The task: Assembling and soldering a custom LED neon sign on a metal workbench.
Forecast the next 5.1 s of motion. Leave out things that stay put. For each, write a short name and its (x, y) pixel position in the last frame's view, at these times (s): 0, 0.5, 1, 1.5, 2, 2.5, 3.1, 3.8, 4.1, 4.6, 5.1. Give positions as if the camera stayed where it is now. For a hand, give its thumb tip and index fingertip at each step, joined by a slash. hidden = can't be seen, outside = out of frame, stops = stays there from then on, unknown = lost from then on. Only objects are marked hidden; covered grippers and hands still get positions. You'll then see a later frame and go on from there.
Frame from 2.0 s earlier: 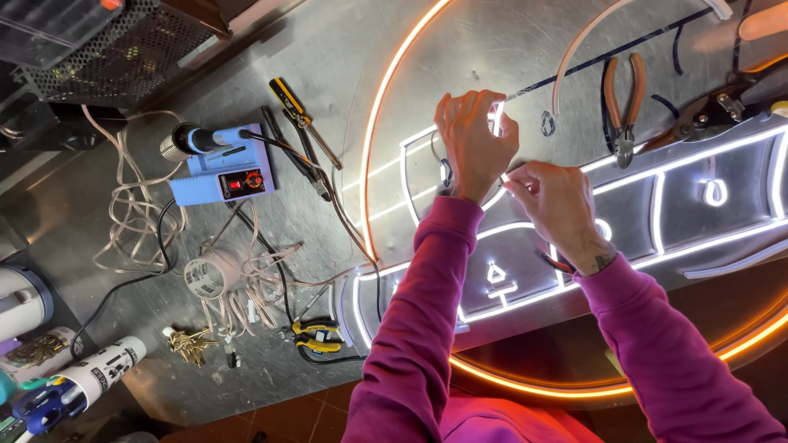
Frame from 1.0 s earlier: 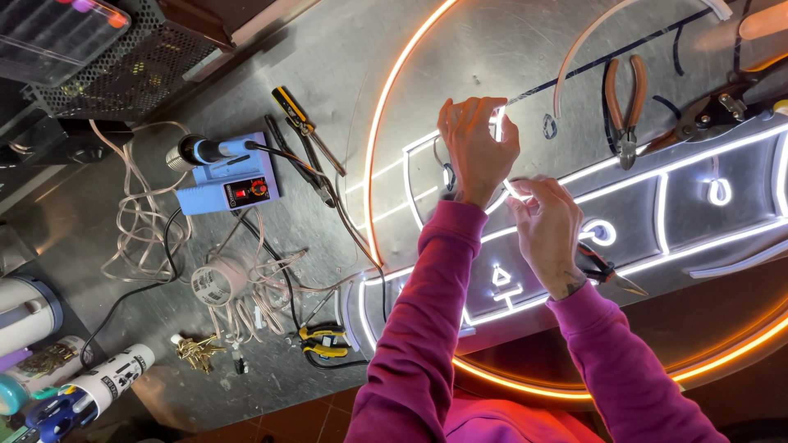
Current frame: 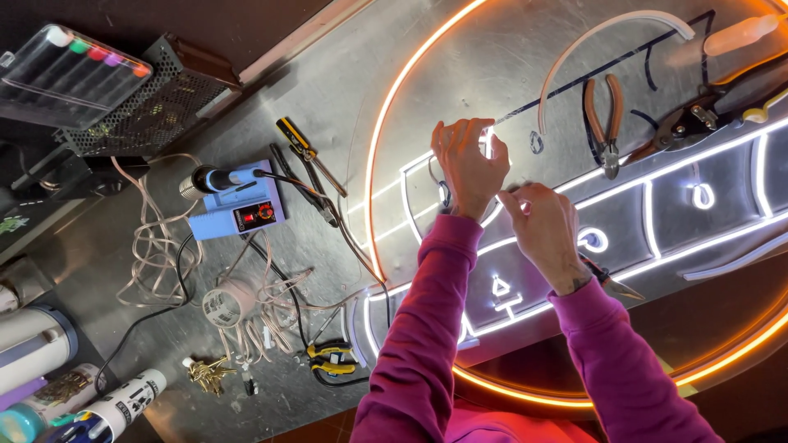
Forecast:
glowing white LED neon strip: (497, 194) (496, 193) (491, 179) (492, 171) (491, 170) (493, 171) (492, 178) (496, 185) (496, 185) (493, 184) (493, 177)
left hand: (494, 139)/(493, 120) (492, 139)/(491, 121) (489, 131)/(490, 122) (484, 153)/(496, 118) (480, 168)/(492, 118) (482, 169)/(494, 119) (493, 134)/(492, 120) (492, 134)/(490, 120) (492, 130)/(491, 121) (488, 130)/(486, 131) (471, 170)/(487, 125)
right hand: (502, 193)/(504, 202) (502, 200)/(506, 201) (505, 200)/(506, 202) (507, 196)/(509, 202) (506, 196)/(507, 199) (505, 195)/(504, 163) (505, 197)/(494, 159) (504, 197)/(496, 166) (505, 195)/(496, 163) (502, 197)/(506, 186) (507, 196)/(508, 192)

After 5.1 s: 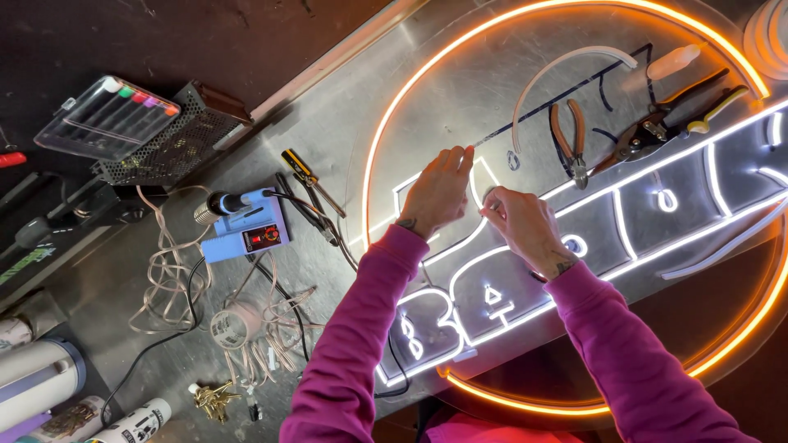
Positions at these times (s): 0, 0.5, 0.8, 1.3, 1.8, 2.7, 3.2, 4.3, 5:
left hand: (456, 189)/(467, 150) (465, 193)/(469, 149) (466, 193)/(468, 149) (478, 168)/(471, 151) (474, 155)/(472, 154) (470, 154)/(470, 153) (460, 186)/(467, 151) (464, 198)/(470, 148) (462, 196)/(467, 152)
right hand: (488, 210)/(490, 207) (489, 210)/(490, 205) (489, 210)/(490, 205) (488, 210)/(490, 206) (488, 212)/(487, 207) (487, 211)/(485, 203) (488, 208)/(485, 189) (487, 207)/(486, 189) (488, 207)/(483, 184)

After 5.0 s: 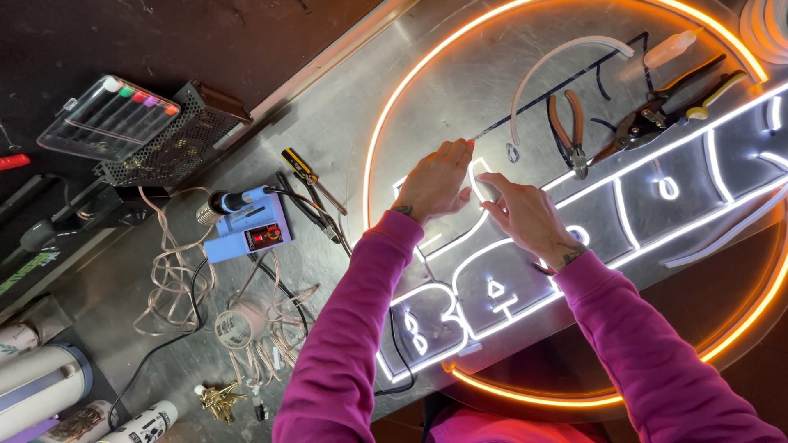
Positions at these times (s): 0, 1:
right hand: (488, 201)/(483, 178) (493, 206)/(492, 205)

